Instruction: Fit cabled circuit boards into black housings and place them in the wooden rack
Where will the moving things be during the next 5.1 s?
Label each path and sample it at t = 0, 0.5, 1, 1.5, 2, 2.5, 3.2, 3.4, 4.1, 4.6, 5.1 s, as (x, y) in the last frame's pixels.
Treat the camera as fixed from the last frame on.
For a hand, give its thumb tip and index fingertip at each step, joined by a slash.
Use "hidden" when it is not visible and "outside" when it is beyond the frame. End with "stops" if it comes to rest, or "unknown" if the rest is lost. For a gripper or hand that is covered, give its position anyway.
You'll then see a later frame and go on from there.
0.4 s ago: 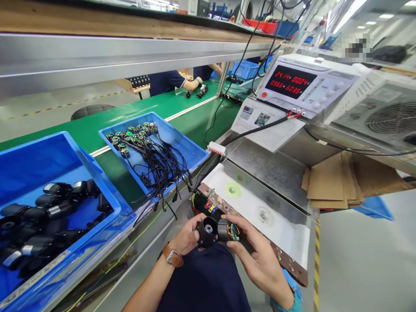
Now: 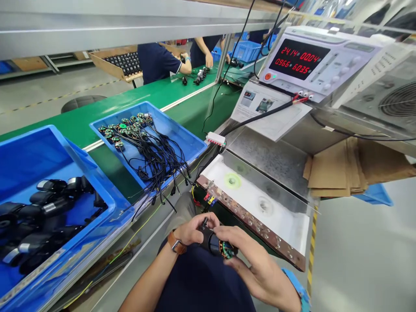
black cylindrical housing: (207, 239) (206, 237) (204, 243) (204, 241) (203, 243) (205, 243) (222, 232) (238, 223) (246, 214) (229, 239) (216, 261)
cabled circuit board with metal cylinder: (224, 248) (215, 245) (212, 250) (213, 242) (210, 242) (211, 243) (227, 236) (244, 226) (249, 218) (230, 241) (216, 264)
left hand: (202, 241)/(216, 229) (208, 217)/(213, 225) (205, 223)/(210, 230) (207, 222)/(211, 230) (207, 225)/(211, 234) (207, 224)/(211, 233) (223, 214)/(226, 222) (235, 206)/(240, 213) (244, 213)/(247, 205) (226, 240)/(233, 231) (211, 264)/(220, 249)
right hand: (228, 256)/(216, 234) (221, 253)/(207, 234) (211, 257)/(206, 239) (210, 250)/(209, 232) (210, 249)/(207, 241) (214, 250)/(214, 240) (219, 238)/(224, 228) (237, 225)/(242, 218) (247, 218)/(246, 209) (236, 237)/(233, 231) (221, 263)/(220, 253)

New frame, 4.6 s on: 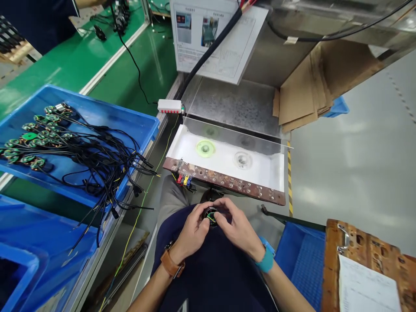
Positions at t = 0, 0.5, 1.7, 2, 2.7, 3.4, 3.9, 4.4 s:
black cylindrical housing: (211, 216) (204, 239) (205, 243) (203, 243) (212, 267) (248, 240) outside outside
cabled circuit board with metal cylinder: (211, 218) (204, 242) (204, 244) (202, 245) (211, 271) (251, 250) outside outside
left hand: (208, 218)/(214, 204) (200, 244)/(207, 225) (200, 241)/(211, 232) (198, 247)/(209, 229) (203, 275)/(219, 255) (239, 246)/(233, 213) unknown
right hand: (216, 211)/(212, 206) (208, 242)/(206, 231) (206, 244)/(204, 237) (205, 247)/(204, 238) (214, 275)/(210, 244) (251, 250)/(247, 224) outside outside

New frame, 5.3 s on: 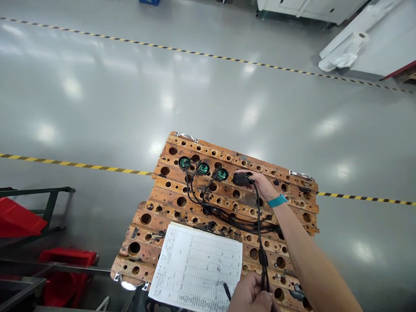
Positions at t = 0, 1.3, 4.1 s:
right hand: (247, 177)/(233, 173) (275, 238)/(260, 226) unknown

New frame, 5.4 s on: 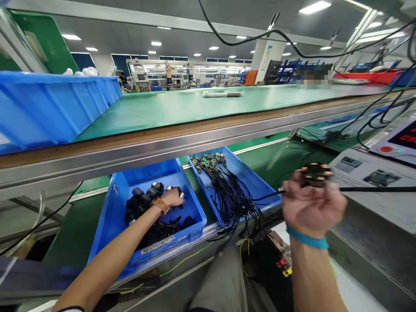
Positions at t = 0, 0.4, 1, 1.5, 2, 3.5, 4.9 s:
black cylindrical housing: (176, 192) (197, 205) (254, 259) (258, 287) (244, 292) outside outside
cabled circuit board with metal cylinder: (315, 175) (320, 212) (329, 278) outside outside outside outside
left hand: (186, 201)/(181, 199) (206, 209)/(201, 198) (266, 278)/(255, 248) outside/(274, 298) outside/(260, 296) (272, 298)/outside (273, 310)/outside

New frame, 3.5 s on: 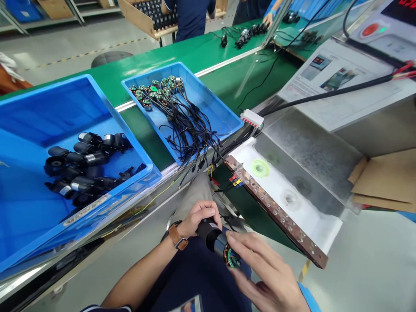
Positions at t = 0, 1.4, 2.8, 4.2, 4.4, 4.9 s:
black cylindrical housing: (208, 233) (209, 232) (231, 219) (270, 195) (277, 194) (265, 202)
cabled circuit board with metal cylinder: (228, 251) (220, 242) (240, 224) (278, 198) (286, 197) (268, 205)
left hand: (218, 210)/(217, 220) (220, 214)/(217, 226) (232, 196)/(231, 209) (265, 185)/(266, 186) (260, 188)/(257, 187) (266, 201)/(269, 193)
right hand: (234, 259)/(224, 238) (223, 251)/(212, 236) unknown

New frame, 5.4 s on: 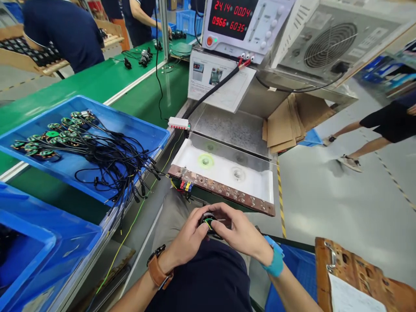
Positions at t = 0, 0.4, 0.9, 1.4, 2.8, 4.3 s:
black cylindrical housing: (208, 221) (214, 240) (208, 269) (204, 301) outside outside
cabled circuit board with metal cylinder: (209, 224) (214, 244) (207, 272) (203, 305) outside outside
left hand: (208, 222)/(213, 207) (211, 244)/(219, 224) (204, 276)/(218, 255) (198, 307)/(215, 290) outside outside
right hand: (214, 221)/(205, 211) (219, 244)/(213, 231) (214, 278)/(208, 265) (207, 305)/(204, 291) outside outside

